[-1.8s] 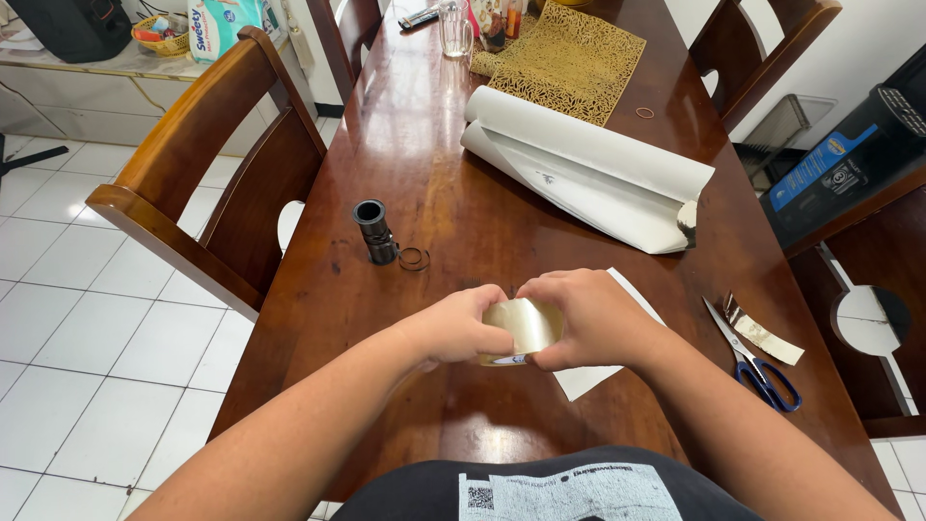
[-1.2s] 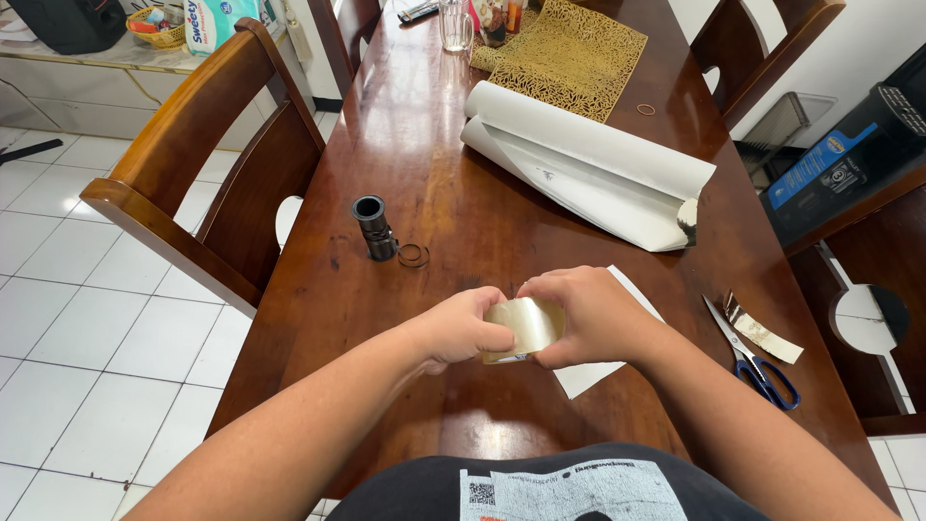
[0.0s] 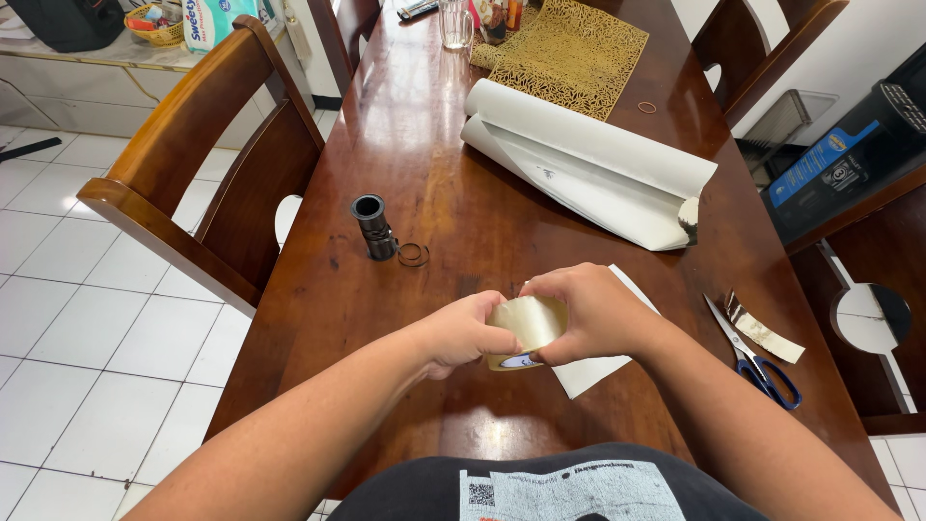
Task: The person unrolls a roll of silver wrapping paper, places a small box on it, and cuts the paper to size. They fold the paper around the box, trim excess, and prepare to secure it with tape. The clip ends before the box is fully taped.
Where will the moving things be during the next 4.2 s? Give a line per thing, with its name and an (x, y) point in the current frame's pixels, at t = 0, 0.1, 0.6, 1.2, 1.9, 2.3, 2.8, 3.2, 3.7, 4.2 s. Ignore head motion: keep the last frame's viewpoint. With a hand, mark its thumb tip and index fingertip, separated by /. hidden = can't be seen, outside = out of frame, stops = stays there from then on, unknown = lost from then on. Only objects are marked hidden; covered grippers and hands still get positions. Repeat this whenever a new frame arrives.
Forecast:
roll of clear packing tape: (524, 331) (524, 331) (526, 334) (523, 332) (532, 307) (534, 314) (530, 317) (530, 320) (526, 323) (522, 329)
left hand: (515, 347)/(520, 322) (513, 346)/(520, 322) (509, 348)/(522, 322) (504, 341)/(516, 317) (515, 314)/(503, 313) (509, 310)/(504, 309) (517, 331)/(488, 327) (512, 321)/(497, 322) (500, 315)/(490, 322) (490, 315)/(488, 330)
right hand: (541, 358)/(522, 305) (542, 356)/(522, 303) (543, 358)/(524, 304) (541, 356)/(525, 302) (531, 334)/(539, 289) (531, 334)/(536, 292) (526, 339)/(537, 295) (530, 343)/(534, 291) stops

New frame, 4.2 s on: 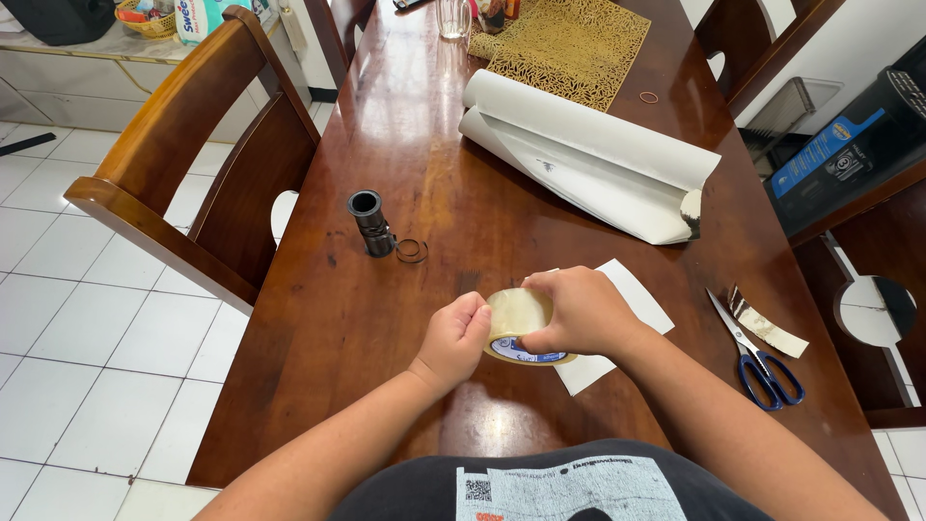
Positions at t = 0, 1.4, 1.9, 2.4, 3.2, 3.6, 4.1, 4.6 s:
roll of clear packing tape: (519, 324) (519, 330) (507, 319) (494, 331) (489, 332) stops
left hand: (487, 311)/(485, 326) (486, 308)/(480, 328) (448, 294)/(456, 316) (412, 298)/(421, 315) (443, 294)/(451, 284) (448, 287)/(452, 278) (443, 286)/(449, 272) (438, 281)/(449, 277)
right hand: (525, 345)/(528, 292) (527, 349)/(525, 303) (520, 345)/(519, 298) (519, 361)/(517, 326) (511, 363)/(512, 319) (521, 360)/(528, 303) (752, 392)/(775, 369) (750, 383)/(752, 368)

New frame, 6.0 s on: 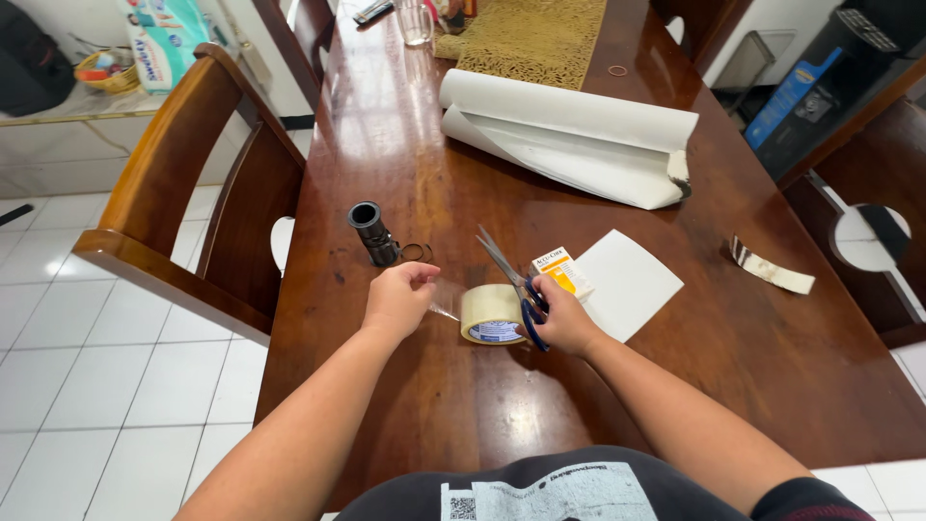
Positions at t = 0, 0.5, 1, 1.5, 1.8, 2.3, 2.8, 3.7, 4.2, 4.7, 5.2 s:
roll of clear packing tape: (493, 314) (503, 310) (504, 311) (498, 309) (488, 310) (476, 297) (484, 296) (476, 318) (466, 334) (460, 342) (466, 311)
blue-handled scissors: (519, 287) (532, 282) (546, 285) (568, 306) (516, 280) (490, 292) (479, 324) (390, 292) (384, 329) (376, 340) (366, 344)
left hand: (432, 283)/(434, 271) (437, 298)/(439, 288) (454, 293)/(457, 282) (451, 285)/(454, 275) (436, 287)/(440, 276) (410, 304)/(396, 270) (420, 319)/(414, 294) (425, 337)/(426, 337) (428, 343)/(426, 342) stops
right hand: (516, 332)/(529, 296) (526, 326)/(534, 292) (524, 326)/(547, 293) (537, 344)/(556, 323) (516, 323)/(533, 293) (501, 329)/(510, 291) (513, 349)/(514, 318) (492, 312)/(454, 269) (489, 326)/(457, 286) (464, 311)/(459, 298) (461, 316)/(454, 298)

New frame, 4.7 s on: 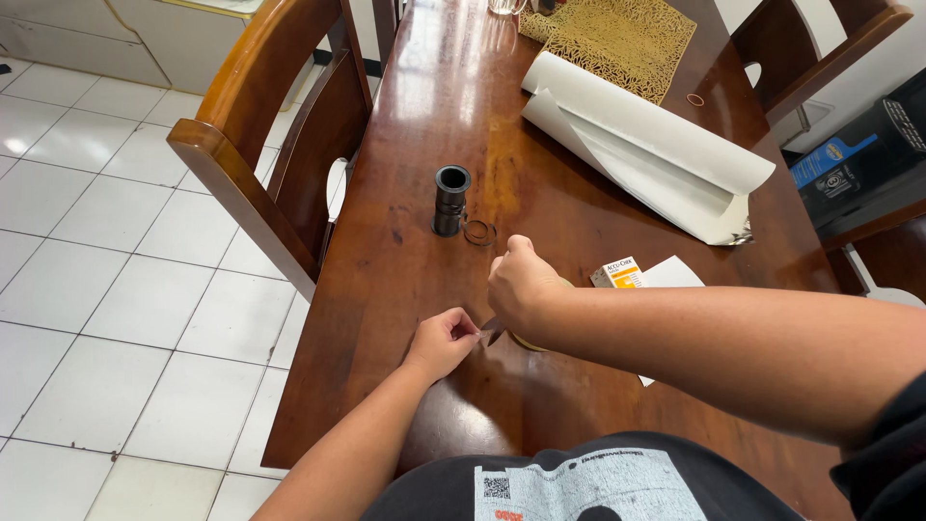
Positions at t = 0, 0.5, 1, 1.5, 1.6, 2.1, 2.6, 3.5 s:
roll of clear packing tape: (527, 343) (540, 314) (554, 286) (554, 284) (554, 285) (554, 286) (536, 341) (543, 314)
blue-handled scissors: (496, 327) (493, 329) (486, 333) (488, 332) (488, 332) (487, 332) (486, 325) (572, 284)
left hand: (475, 337)/(470, 337) (474, 336)/(469, 336) (474, 337)/(469, 337) (475, 336)/(468, 337) (475, 335)/(468, 336) (474, 337)/(467, 336) (472, 333)/(468, 334) (415, 279)/(408, 280)
right hand: (544, 314)/(540, 300) (543, 319)/(539, 299) (543, 317)/(533, 304) (532, 310)/(531, 304) (532, 309)/(531, 305) (528, 313)/(531, 308) (531, 310)/(531, 297) (589, 327)/(592, 288)

